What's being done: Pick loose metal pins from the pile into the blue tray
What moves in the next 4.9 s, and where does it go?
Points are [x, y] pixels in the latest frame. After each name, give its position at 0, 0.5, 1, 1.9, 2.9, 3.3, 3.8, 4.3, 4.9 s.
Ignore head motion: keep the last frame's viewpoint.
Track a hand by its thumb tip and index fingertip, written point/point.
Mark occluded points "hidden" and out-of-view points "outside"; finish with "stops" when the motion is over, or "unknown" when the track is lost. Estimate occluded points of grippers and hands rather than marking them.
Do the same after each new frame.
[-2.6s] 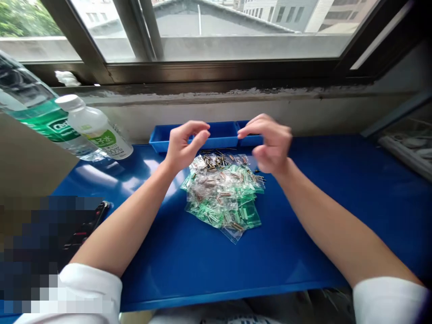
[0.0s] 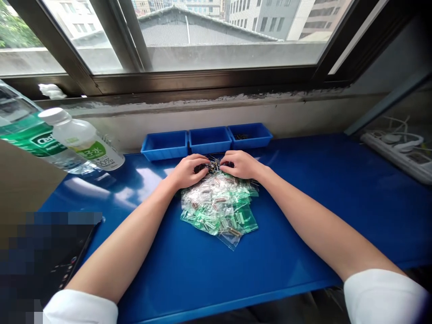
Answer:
thin metal pin: hidden hidden hidden [215, 163] [229, 141] [245, 136] hidden hidden hidden
left hand: [207, 169]/[212, 164] [208, 172]/[211, 173] [208, 172]/[210, 173] [207, 168]/[210, 167] [198, 161]/[201, 159] [200, 165]/[203, 161] [193, 165]/[202, 158] [197, 164]/[202, 164] [196, 167]/[202, 168]
right hand: [222, 168]/[220, 168] [221, 165]/[222, 168] [223, 164]/[222, 163] [221, 165]/[219, 166] [235, 144]/[234, 143] [249, 138]/[249, 139] [247, 139]/[249, 137] [229, 159]/[228, 159] [230, 157]/[227, 153]

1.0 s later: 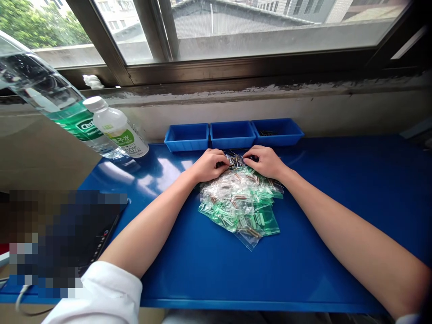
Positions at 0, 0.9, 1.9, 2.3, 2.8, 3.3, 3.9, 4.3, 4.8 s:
thin metal pin: hidden [236, 158] [254, 136] [271, 131] hidden hidden hidden hidden hidden
left hand: [229, 166]/[230, 168] [227, 163]/[231, 161] [219, 155]/[222, 153] [220, 159]/[224, 155] [213, 158]/[223, 152] [217, 157]/[221, 158] [216, 160]/[221, 162] [217, 160]/[221, 162] [220, 159]/[224, 157]
right hand: [244, 159]/[243, 159] [243, 161]/[240, 161] [261, 139]/[259, 139] [277, 134]/[276, 134] [273, 135]/[276, 133] [251, 155]/[250, 155] [252, 153]/[249, 149] [251, 151]/[250, 153] [253, 150]/[253, 154]

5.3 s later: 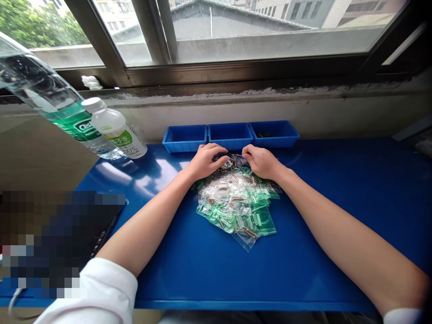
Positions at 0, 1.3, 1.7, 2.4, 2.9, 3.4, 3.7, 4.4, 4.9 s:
thin metal pin: [238, 154] [271, 129] hidden hidden hidden hidden hidden hidden hidden
thin metal pin: hidden hidden hidden hidden [231, 154] [233, 155] [251, 136] hidden hidden
left hand: [228, 157]/[228, 152] [213, 156]/[217, 154] [214, 156]/[218, 155] [216, 154]/[219, 152] [229, 158]/[229, 155] [226, 158]/[229, 156] [209, 151]/[208, 151] [210, 154]/[210, 153] [211, 152]/[212, 154]
right hand: [244, 155]/[244, 158] [276, 133]/[274, 139] [273, 133]/[272, 140] [259, 141]/[262, 150] [237, 159]/[233, 157] [239, 159]/[237, 160] [257, 141]/[257, 143] [270, 137]/[270, 139] [268, 137]/[270, 140]

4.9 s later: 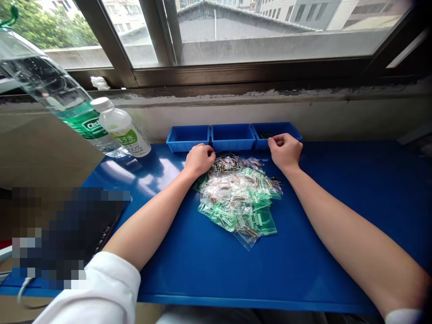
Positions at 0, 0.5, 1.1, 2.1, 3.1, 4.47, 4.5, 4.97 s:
thin metal pin: hidden hidden [237, 155] [269, 134] hidden hidden hidden hidden
thin metal pin: hidden hidden hidden hidden hidden [234, 162] [234, 162] [262, 135]
left hand: [213, 152]/[215, 154] [218, 147]/[217, 156] [231, 156]/[233, 156] [209, 153]/[211, 154] [210, 157]/[213, 159] [233, 164]/[235, 164] [234, 164]/[235, 165] [219, 153]/[222, 152]
right hand: [270, 138]/[272, 142] [251, 150]/[252, 152] [242, 157]/[241, 159] [272, 137]/[273, 143] [261, 142]/[264, 152] [238, 164]/[234, 164] [238, 163]/[234, 164] [267, 139]/[265, 141]

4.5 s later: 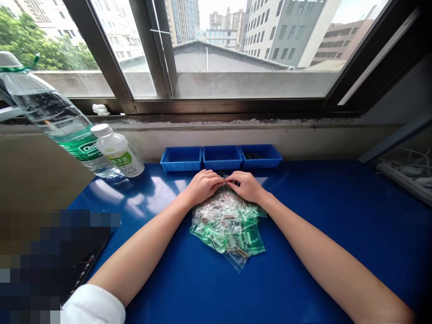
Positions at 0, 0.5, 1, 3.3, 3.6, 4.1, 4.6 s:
thin metal pin: [224, 181] [248, 157] hidden hidden hidden hidden hidden
left hand: [224, 184]/[225, 183] [211, 173]/[213, 171] [211, 177]/[212, 177] unknown
right hand: [228, 183]/[224, 183] [253, 160]/[251, 161] [249, 163]/[250, 166] unknown

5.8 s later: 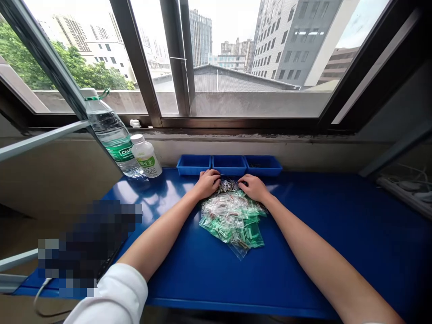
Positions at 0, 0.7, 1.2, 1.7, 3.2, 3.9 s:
thin metal pin: hidden [234, 177] [262, 165] hidden hidden hidden
left hand: [220, 179]/[222, 178] [230, 189]/[234, 181] [218, 184]/[221, 183] [220, 186]/[222, 186] [221, 182]/[223, 182] [219, 181]/[222, 180]
right hand: [240, 182]/[238, 183] [238, 179]/[236, 178] [266, 168]/[266, 169] [256, 171]/[256, 168] [247, 186]/[239, 183] [248, 181]/[248, 178]

